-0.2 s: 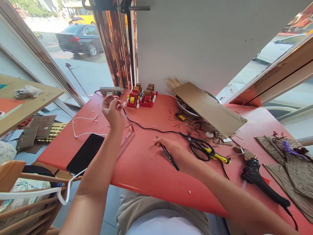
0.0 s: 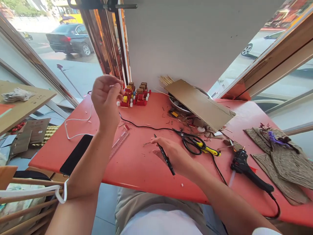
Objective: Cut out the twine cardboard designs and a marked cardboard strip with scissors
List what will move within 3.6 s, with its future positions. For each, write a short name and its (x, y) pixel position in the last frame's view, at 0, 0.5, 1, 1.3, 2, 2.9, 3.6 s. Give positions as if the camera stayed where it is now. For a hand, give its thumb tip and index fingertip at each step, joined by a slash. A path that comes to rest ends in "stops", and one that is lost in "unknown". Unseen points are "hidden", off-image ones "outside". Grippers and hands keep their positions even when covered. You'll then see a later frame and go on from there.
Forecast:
black marker pen: (165, 156) (170, 163) (176, 171) (182, 175) (189, 180) (193, 177) (195, 175)
thin cardboard offcut strip: (147, 144) (147, 144) (147, 144) (160, 143) hidden hidden hidden
left hand: (123, 78)/(114, 82) (179, 171)/(169, 171) (169, 161)/(163, 168) (153, 139)/(155, 141) (169, 176)/(172, 153) (134, 132)/(131, 121) (143, 114)/(145, 117)
right hand: (152, 149)/(146, 145) (173, 165)/(159, 141) (176, 172)/(166, 158) (182, 172)/(174, 164) (179, 175)/(180, 169) (184, 170)/(181, 165) (185, 168)/(182, 163)

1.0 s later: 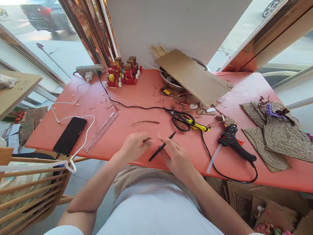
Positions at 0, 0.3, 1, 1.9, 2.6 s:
black marker pen: (162, 147) (167, 150) (173, 154) (178, 151) (180, 150)
left hand: (155, 138)/(151, 145) (144, 120)/(146, 122) (158, 153)/(162, 132) (125, 114)/(122, 103) (133, 96)/(136, 98)
right hand: (162, 147)/(152, 135) (168, 148)/(159, 140) (165, 150)/(165, 145) (170, 146)/(167, 141) (170, 143)/(168, 139)

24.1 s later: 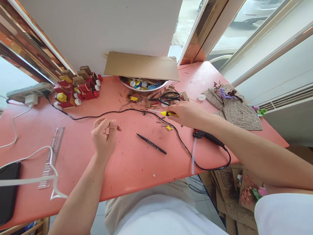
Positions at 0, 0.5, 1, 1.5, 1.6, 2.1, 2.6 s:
yellow and black screwdriver: (168, 114) (153, 140) stops
black glue gun power cord: (128, 109) (141, 110) (142, 112) (139, 112) (138, 116) (140, 124) (138, 125)
left hand: (114, 120)/(118, 131) (135, 115)/(138, 109) (130, 111)/(131, 115) (129, 110)/(127, 114) (129, 112)/(126, 116) (125, 124)/(125, 129) (124, 127)/(124, 130)
right hand: (167, 116)/(165, 116) (160, 127)/(159, 128) (168, 115)/(162, 118) (154, 128)/(167, 132) (156, 129)/(170, 131) (168, 123)/(176, 129) (160, 124)/(160, 130)

